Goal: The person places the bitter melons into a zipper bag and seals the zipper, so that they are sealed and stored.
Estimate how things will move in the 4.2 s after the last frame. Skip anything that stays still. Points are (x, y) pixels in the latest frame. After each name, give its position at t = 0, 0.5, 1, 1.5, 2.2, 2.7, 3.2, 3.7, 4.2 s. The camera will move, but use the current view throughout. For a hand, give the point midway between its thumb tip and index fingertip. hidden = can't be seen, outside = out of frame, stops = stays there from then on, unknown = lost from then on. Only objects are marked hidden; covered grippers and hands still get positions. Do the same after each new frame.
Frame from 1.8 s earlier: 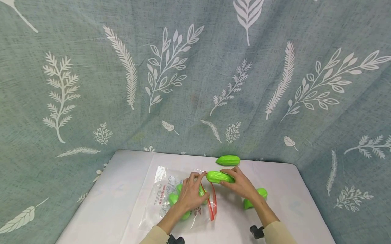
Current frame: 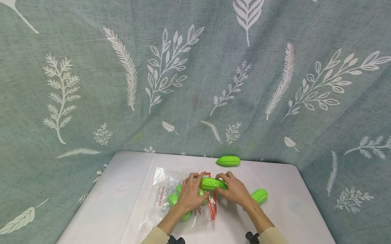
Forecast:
green bitter melon: (214, 184) (213, 184) (212, 185) (210, 186) (209, 188) (208, 188) (208, 188) (207, 190) (206, 191)
right hand: (208, 183) (208, 183) (208, 185) (207, 185) (205, 186) (205, 187) (204, 187) (203, 188) (202, 190)

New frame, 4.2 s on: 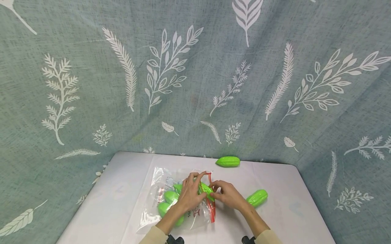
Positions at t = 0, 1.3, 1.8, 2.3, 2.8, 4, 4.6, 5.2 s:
right hand: (202, 190) (200, 191) (201, 191) (202, 191) (209, 186) (248, 188) (249, 194) (249, 195)

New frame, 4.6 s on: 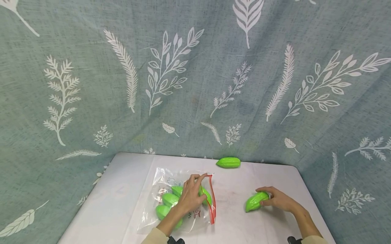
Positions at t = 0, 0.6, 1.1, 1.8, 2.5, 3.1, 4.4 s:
green bitter melon: (257, 201) (257, 201) (257, 200) (253, 197) (248, 192) (245, 189) (231, 183)
right hand: (250, 196) (250, 197) (250, 197) (247, 193) (243, 188) (240, 186) (228, 181)

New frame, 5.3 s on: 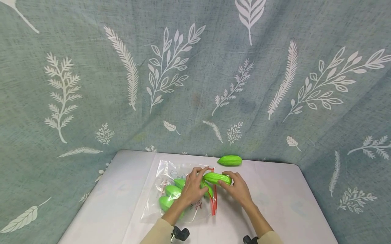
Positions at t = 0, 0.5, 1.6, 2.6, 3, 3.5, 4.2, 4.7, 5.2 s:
green bitter melon: (218, 179) (215, 179) (214, 178) (212, 179) (210, 181) (208, 181) stops
right hand: (213, 177) (210, 177) (209, 179) (208, 180) (206, 181) (205, 181) (206, 181) (205, 183) (202, 185)

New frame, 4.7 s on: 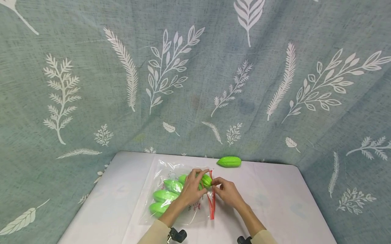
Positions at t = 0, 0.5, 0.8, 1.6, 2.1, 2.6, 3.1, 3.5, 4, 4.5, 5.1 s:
right hand: (204, 184) (202, 186) (200, 187) (202, 184) (202, 184) (203, 184) (210, 178) (215, 173) (222, 166) (225, 164) (227, 164)

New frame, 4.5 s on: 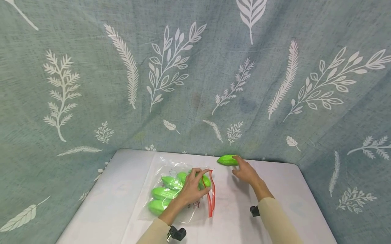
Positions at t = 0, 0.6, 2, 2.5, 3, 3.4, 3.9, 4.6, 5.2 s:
green bitter melon: (230, 160) (231, 161) (232, 166) (232, 168) (232, 168) (231, 167) (231, 165) (229, 168) (227, 173)
right hand: (225, 163) (227, 163) (231, 166) (231, 167) (231, 167) (230, 167) (229, 165) (227, 168) (226, 172)

